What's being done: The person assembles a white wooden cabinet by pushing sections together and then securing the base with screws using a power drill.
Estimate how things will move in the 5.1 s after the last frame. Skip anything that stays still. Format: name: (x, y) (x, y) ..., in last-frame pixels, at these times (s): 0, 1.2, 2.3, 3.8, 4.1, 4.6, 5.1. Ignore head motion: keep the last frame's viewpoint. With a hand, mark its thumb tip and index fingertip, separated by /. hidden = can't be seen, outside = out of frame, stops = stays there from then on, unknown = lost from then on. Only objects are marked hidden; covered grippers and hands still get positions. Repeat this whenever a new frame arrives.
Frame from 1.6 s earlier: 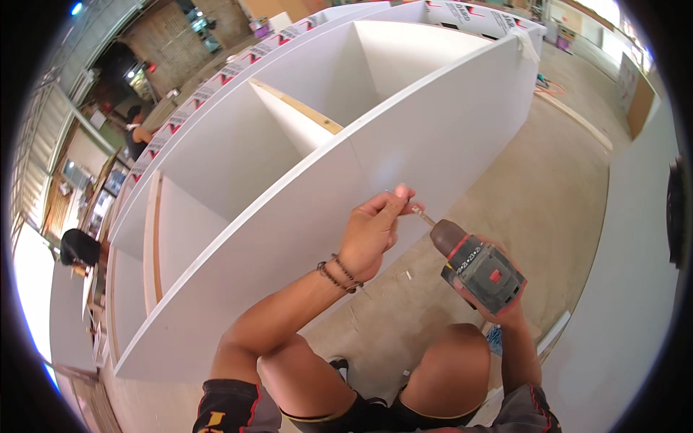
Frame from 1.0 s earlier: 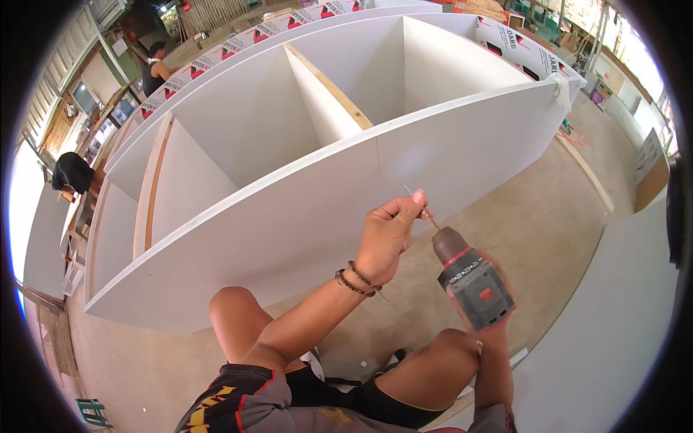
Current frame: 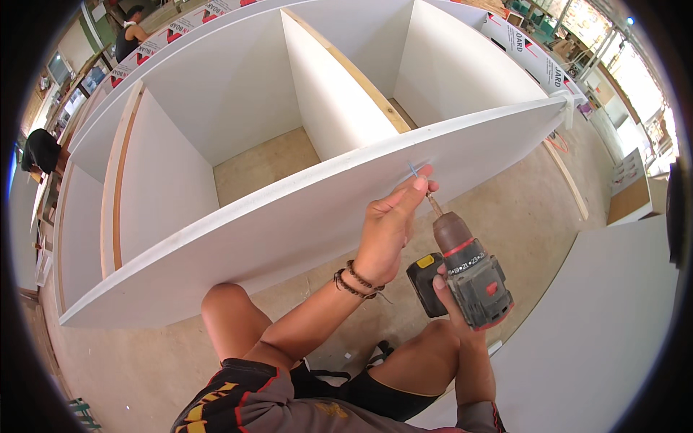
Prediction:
gray and red cordless drill: (473, 279) (471, 283) (460, 286) (470, 268) (459, 257) (456, 264) (452, 258)
left hand: (419, 182)/(431, 178) (417, 184)/(433, 198) (407, 176)/(427, 190) (296, 163)/(298, 155) (393, 79)/(373, 78) (390, 95)/(363, 95) (391, 94)/(363, 93)
right hand: (436, 282)/(460, 255) (438, 288)/(462, 253) (433, 286)/(459, 253) (443, 276)/(461, 241) (440, 274)/(464, 234) (436, 278)/(457, 240) (432, 271)/(450, 236)

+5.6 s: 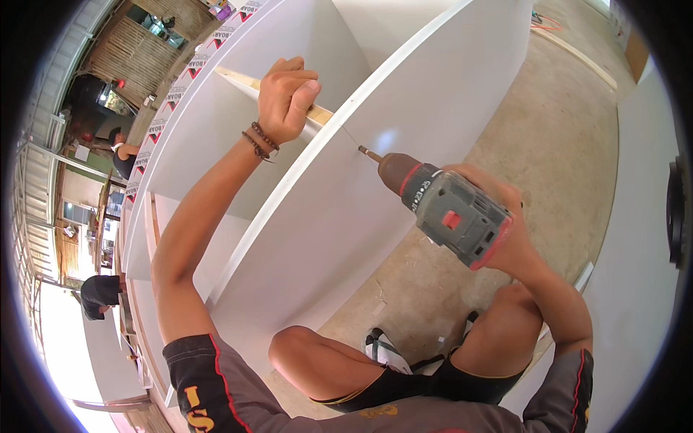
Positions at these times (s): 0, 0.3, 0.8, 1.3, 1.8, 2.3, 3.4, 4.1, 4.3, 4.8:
gray and red cordless drill: (447, 210) (449, 191) (478, 238) (464, 273) (455, 262) (454, 260) (451, 263) (453, 261) (453, 259) (495, 265)
black drill battery pack: hidden hidden (457, 299) (441, 324) (431, 313) (428, 310) (421, 306) (421, 305) (420, 305) (444, 306)
blue screw: (360, 148) (330, 148) stops
left hand: (315, 88)/(295, 102) (311, 73)/(301, 74) (437, 245)/(442, 244) (423, 239)/(427, 239) (418, 233)/(422, 234) (417, 230)/(421, 232) (420, 233)/(423, 235) (420, 233)/(425, 235) (420, 231)/(425, 233) (425, 231)/(425, 237)
right hand: (445, 225)/(445, 179) (445, 220)/(442, 172) (461, 259)/(465, 247) (448, 288)/(451, 281) (440, 276)/(440, 272) (439, 273)/(439, 269) (437, 277)/(439, 271) (438, 276)/(438, 269) (439, 273)/(438, 266) (477, 279)/(478, 265)

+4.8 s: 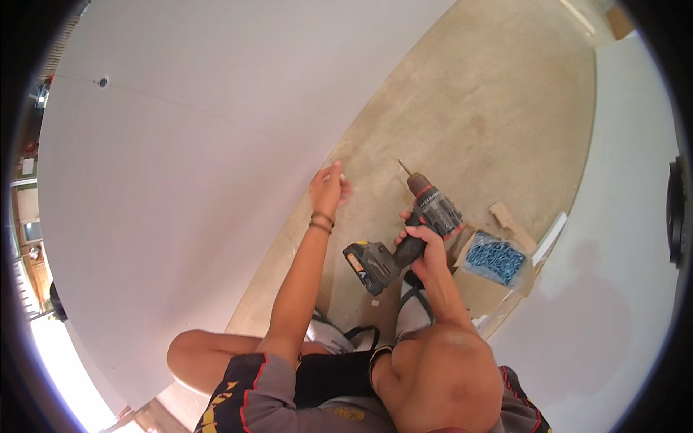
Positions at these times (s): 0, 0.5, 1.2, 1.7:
gray and red cordless drill: (435, 210) (500, 187) (529, 214) (483, 129)
black drill battery pack: (367, 267) (394, 226) (420, 224) (370, 211)
left hand: (338, 165)/(340, 173) (380, 188)/(397, 195) (409, 164)/(411, 181) (357, 171)/(369, 186)
right hand: (411, 230)/(412, 209) (482, 194)/(480, 173) (493, 212)/(495, 199) (480, 165)/(492, 144)

